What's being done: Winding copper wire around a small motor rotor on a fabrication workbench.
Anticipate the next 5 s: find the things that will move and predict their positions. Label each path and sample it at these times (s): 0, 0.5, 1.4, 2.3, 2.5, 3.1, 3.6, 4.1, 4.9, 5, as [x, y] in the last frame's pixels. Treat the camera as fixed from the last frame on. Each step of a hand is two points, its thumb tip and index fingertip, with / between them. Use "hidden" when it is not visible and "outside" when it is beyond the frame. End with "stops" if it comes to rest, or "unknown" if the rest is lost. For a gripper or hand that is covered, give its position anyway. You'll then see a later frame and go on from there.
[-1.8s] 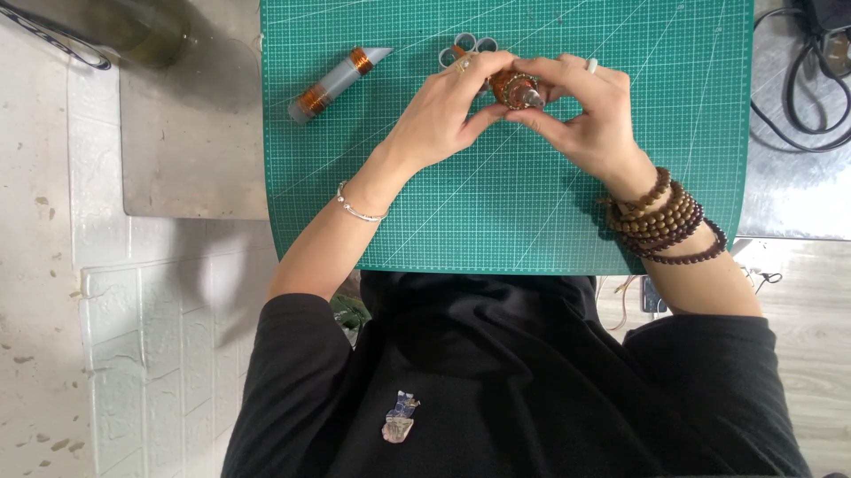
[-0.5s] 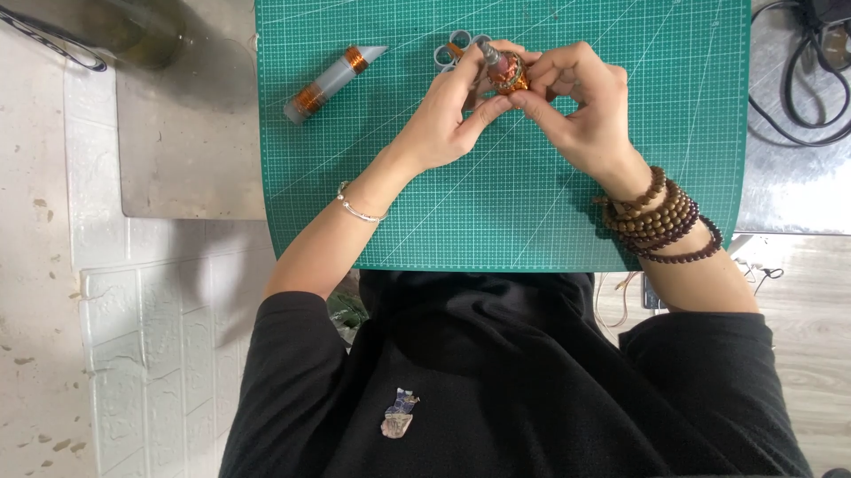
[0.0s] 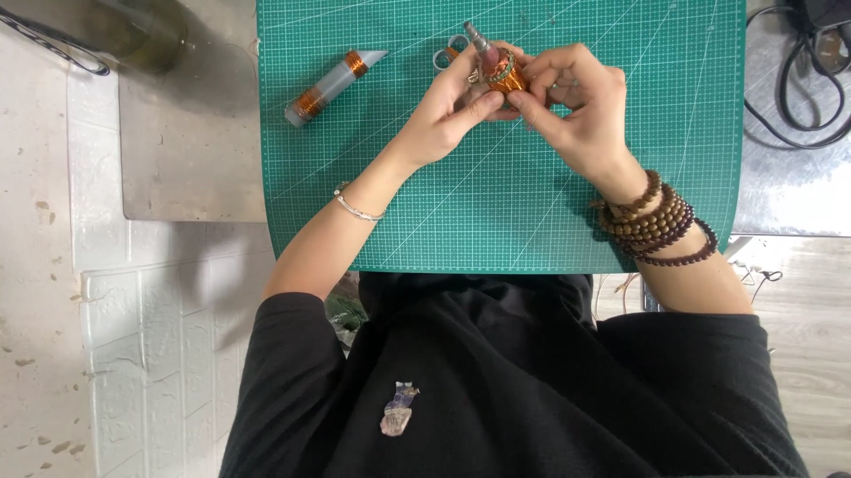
copper-wound motor rotor: [503, 74] [503, 81] [492, 88] [496, 82] [494, 86] [489, 86] [491, 93] [495, 102] stops
left hand: [505, 96]/[520, 53] [492, 85]/[525, 61] [482, 81]/[519, 78] [487, 80]/[521, 61] [486, 79]/[522, 65] [478, 71]/[518, 68] [480, 77]/[521, 83] [493, 89]/[521, 98] [497, 100]/[518, 72] [497, 102]/[524, 82]
right hand: [511, 89]/[532, 76] [502, 101]/[529, 85] [502, 107]/[515, 103] [512, 92]/[517, 91] [511, 96]/[515, 96] [498, 119]/[494, 116] [501, 115]/[503, 111] [504, 122]/[505, 122] [514, 106]/[510, 125] [516, 109]/[513, 126]

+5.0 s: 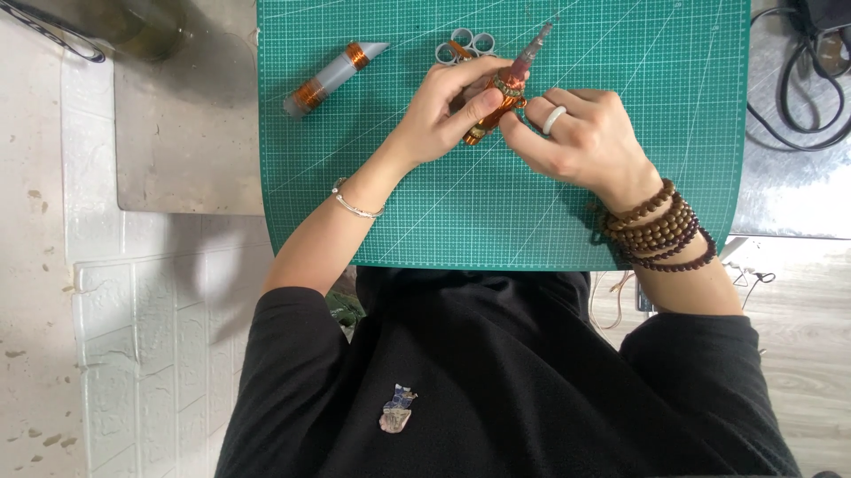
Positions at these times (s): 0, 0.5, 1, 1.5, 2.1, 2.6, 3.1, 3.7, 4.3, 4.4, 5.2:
copper-wound motor rotor: [501, 98] [500, 99] [500, 108] [497, 109] [496, 113] [495, 110] [503, 98] [502, 73] [494, 58] [495, 58] [509, 77]
left hand: [502, 95]/[529, 76] [504, 91]/[524, 85] [508, 99]/[513, 114] [500, 86]/[509, 102] [506, 96]/[497, 118] [501, 91]/[505, 113] [500, 95]/[518, 94] [500, 86]/[510, 47] [496, 73]/[496, 32] [497, 77]/[494, 33] [514, 100]/[506, 44]
right hand: [520, 103]/[517, 120] [526, 99]/[529, 119] [521, 105]/[523, 122] [524, 111]/[524, 117] [517, 112]/[518, 124] [520, 103]/[523, 113] [524, 98]/[531, 100] [517, 94]/[522, 91] [513, 90]/[508, 77] [512, 90]/[511, 78] [520, 87]/[530, 94]

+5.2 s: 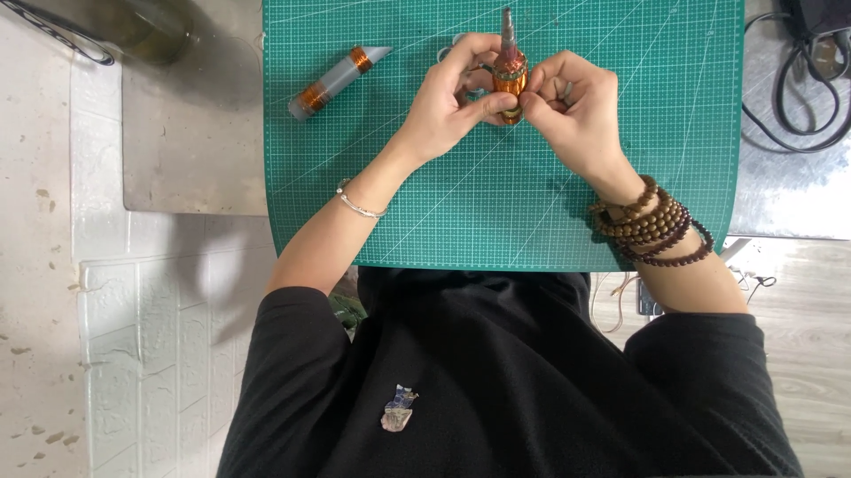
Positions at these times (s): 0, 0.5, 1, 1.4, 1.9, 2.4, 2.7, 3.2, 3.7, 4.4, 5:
left hand: [516, 101]/[508, 48] [519, 101]/[508, 52] [517, 98]/[509, 53] [522, 104]/[508, 57] [528, 113]/[517, 70] [526, 115]/[520, 71] [527, 118]/[521, 73] [519, 103]/[509, 63] [520, 108]/[513, 66] [511, 96]/[503, 52] [511, 97]/[505, 56]
right hand: [521, 90]/[531, 96] [523, 89]/[530, 97] [525, 91]/[530, 94] [523, 87]/[532, 93] [535, 93]/[538, 98] [543, 92]/[542, 95] [548, 91]/[549, 93] [526, 81]/[536, 87] [542, 94]/[541, 97] [525, 77]/[527, 101] [528, 75]/[536, 106]

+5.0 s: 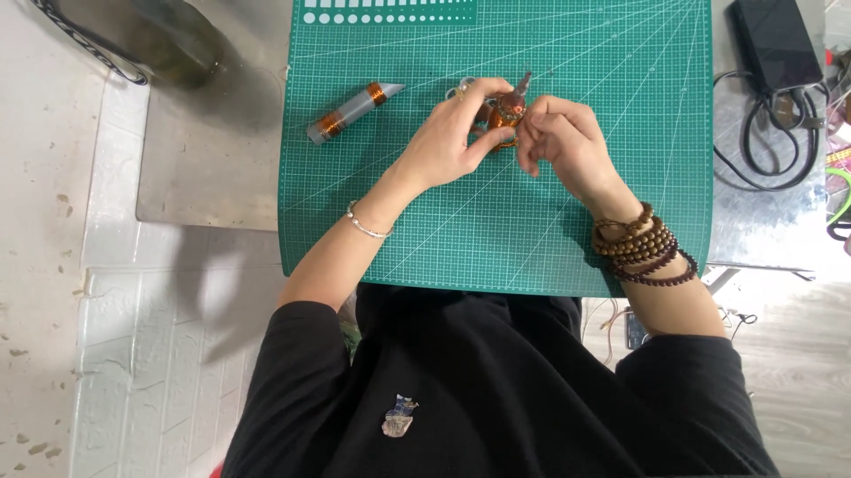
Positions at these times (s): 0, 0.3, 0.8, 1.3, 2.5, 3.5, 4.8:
copper-wound motor rotor: [507, 113] [496, 104] [483, 91] [501, 107] [506, 120] stops
left hand: [515, 133]/[511, 98] [505, 114]/[503, 84] [492, 106]/[487, 72] [514, 125]/[509, 95] [512, 134]/[511, 103] [509, 135]/[510, 104] [507, 134]/[509, 111]
right hand: [530, 114]/[538, 141] [525, 120]/[513, 128] [544, 108]/[536, 124] [540, 108]/[541, 106] [533, 128]/[532, 126] [531, 129]/[532, 127] [556, 112]/[558, 109]

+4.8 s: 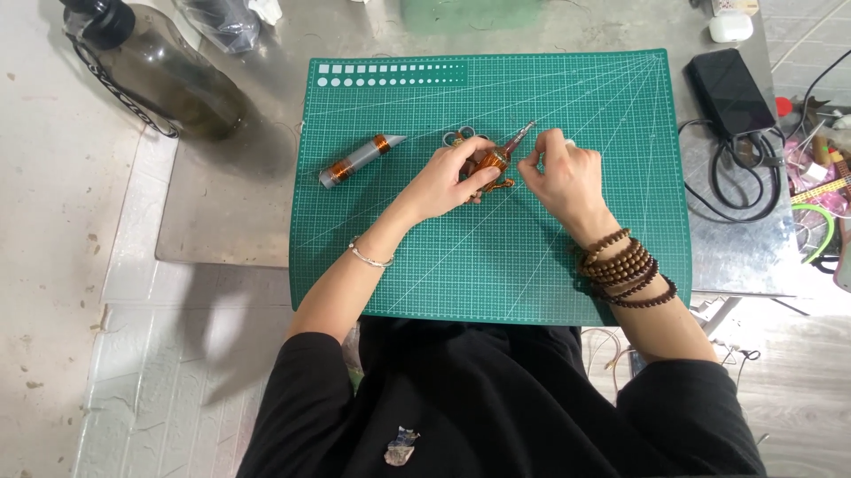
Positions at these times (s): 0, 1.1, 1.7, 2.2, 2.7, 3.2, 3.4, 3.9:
copper-wound motor rotor: [493, 162] [472, 140] [488, 162] [487, 163] [486, 164] [481, 166] [478, 169] [479, 183]
left hand: [497, 173]/[498, 154] [465, 130]/[494, 124] [486, 148]/[511, 141] [484, 147]/[510, 150] [484, 149]/[509, 157] [477, 148]/[495, 152] [478, 151]/[496, 156] [483, 163]/[492, 180]
right hand: [540, 155]/[541, 152] [548, 132]/[548, 129] [509, 146]/[510, 145] [509, 149]/[508, 149] [508, 149]/[508, 152] [514, 160]/[526, 147] [499, 171]/[492, 163] [498, 183]/[501, 181]

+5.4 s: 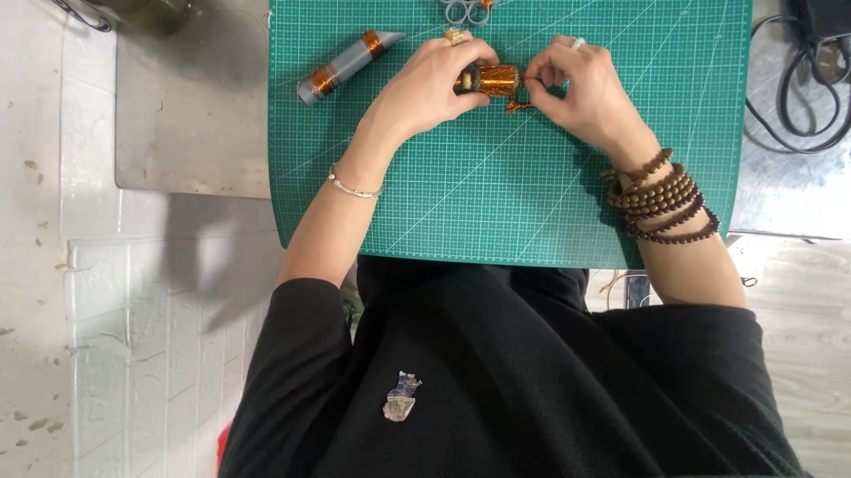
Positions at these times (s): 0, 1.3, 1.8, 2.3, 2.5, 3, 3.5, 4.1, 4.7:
left hand: [487, 105]/[492, 68] [484, 103]/[486, 69] [485, 89]/[480, 74] [488, 87]/[476, 78] [486, 86]/[476, 78] [486, 87]/[477, 81] [489, 79]/[478, 76] [482, 88]/[482, 81] [480, 85]/[482, 75]
right hand: [531, 82]/[531, 85] [531, 82]/[530, 81] [531, 81]/[530, 81] [529, 79]/[530, 82] [529, 80]/[529, 81] [530, 82]/[529, 85] [527, 78]/[527, 79] [521, 100]/[521, 71] [504, 103]/[506, 67]

